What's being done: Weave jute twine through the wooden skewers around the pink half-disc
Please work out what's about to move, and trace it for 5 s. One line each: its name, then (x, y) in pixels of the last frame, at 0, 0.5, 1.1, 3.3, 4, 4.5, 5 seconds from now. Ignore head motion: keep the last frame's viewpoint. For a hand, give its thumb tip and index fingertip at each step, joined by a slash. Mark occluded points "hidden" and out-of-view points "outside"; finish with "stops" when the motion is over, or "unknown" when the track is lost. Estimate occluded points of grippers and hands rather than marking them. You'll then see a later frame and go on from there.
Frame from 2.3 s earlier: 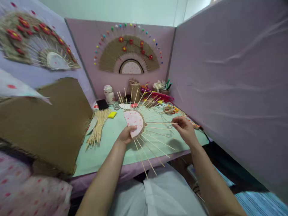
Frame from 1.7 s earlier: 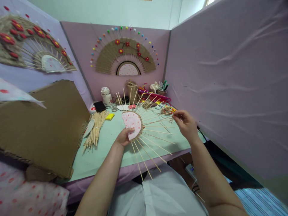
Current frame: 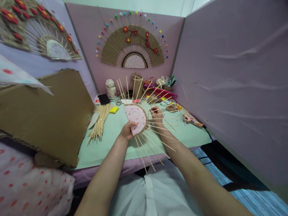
pink half-disc with wooden skewers: (137, 119) (140, 122) (137, 119) (137, 122) (140, 125) (139, 124) (138, 123)
jute twine strand: (150, 112) (151, 111) (160, 111) hidden (152, 111) (156, 109) (165, 109)
right hand: (151, 110)/(152, 110) (152, 108)/(152, 109) (163, 109)/(165, 108) unknown

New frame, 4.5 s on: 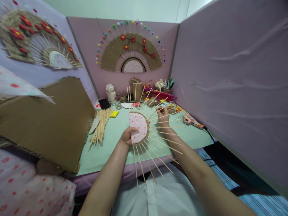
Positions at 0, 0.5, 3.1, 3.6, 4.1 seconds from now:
jute twine strand: (156, 112) (164, 111) (144, 110) (145, 107) (156, 106)
right hand: (158, 110)/(159, 109) (172, 111)/(173, 108) (144, 108)/(144, 108) (146, 105)/(147, 105) (159, 102)/(161, 100)

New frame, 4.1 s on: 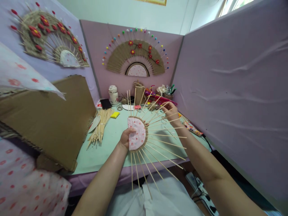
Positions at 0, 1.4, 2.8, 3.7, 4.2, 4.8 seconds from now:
pink half-disc with wooden skewers: (138, 133) (138, 133) (139, 137) (139, 138) stops
jute twine strand: (158, 110) (167, 113) (139, 114) (144, 110) (155, 105) (154, 98)
left hand: (136, 131)/(143, 125) (137, 131)/(143, 127) (138, 135)/(144, 132) (137, 134)/(146, 125) (137, 136)/(144, 127) (138, 137)/(144, 133)
right hand: (161, 106)/(163, 105) (175, 111)/(175, 105) (139, 112)/(139, 111) (143, 108)/(144, 108) (158, 104)/(159, 100) (160, 94)/(159, 90)

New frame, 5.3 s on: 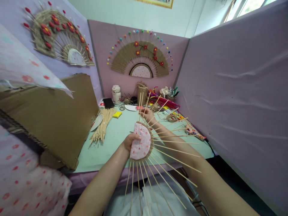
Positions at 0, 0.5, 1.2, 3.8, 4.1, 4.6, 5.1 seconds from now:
pink half-disc with wooden skewers: (142, 142) (142, 141) (144, 143) (146, 146) stops
jute twine strand: (140, 113) (138, 116) (140, 115) (142, 118) (145, 115) (150, 103) (149, 102)
left hand: (140, 139)/(147, 135) (140, 130)/(147, 133) (143, 131)/(147, 132) (143, 128)/(146, 128) (144, 129)/(147, 127) stops
right hand: (138, 112)/(140, 112) (135, 116)/(136, 115) (138, 114)/(139, 114) (138, 117)/(140, 116) (143, 114)/(145, 113) (153, 100)/(153, 98) (149, 99)/(151, 96)

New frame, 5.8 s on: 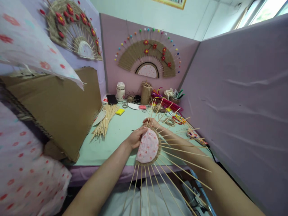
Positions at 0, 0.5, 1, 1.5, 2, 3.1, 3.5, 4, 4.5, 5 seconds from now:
pink half-disc with wooden skewers: (149, 146) (155, 143) (147, 128) (148, 136) (146, 141) (144, 138) (144, 129) (145, 133) (146, 137) (147, 140)
jute twine strand: hidden hidden (154, 116) (158, 117) (165, 105) (165, 114) (159, 122) (156, 121) (161, 119) (162, 118)
left hand: (148, 129)/(149, 128) (155, 125)/(155, 128) (146, 111)/(142, 110) (148, 120)/(145, 116) (149, 125)/(147, 121) (146, 122)/(143, 117) (141, 114)/(138, 111) (141, 119)/(140, 115) (144, 123)/(144, 118) (146, 122)/(146, 119)

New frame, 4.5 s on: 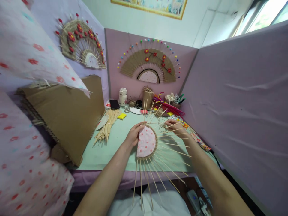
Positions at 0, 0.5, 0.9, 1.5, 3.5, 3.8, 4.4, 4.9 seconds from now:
pink half-disc with wooden skewers: (147, 142) (148, 144) (148, 146) (148, 146) (143, 138) (142, 139) (142, 136) (147, 143)
jute twine strand: (162, 124) (164, 122) (166, 114) (164, 108) hidden hidden (154, 131) (154, 127)
left hand: (145, 127)/(145, 123) (147, 126)/(147, 124) (149, 126)/(147, 126) (149, 126)/(147, 126) (137, 124)/(139, 125) (137, 124)/(140, 125) (138, 124)/(140, 125) (145, 128)/(144, 123)
right hand: (164, 123)/(165, 124) (167, 122)/(167, 122) (170, 114)/(170, 115) (167, 103)/(167, 104) unknown

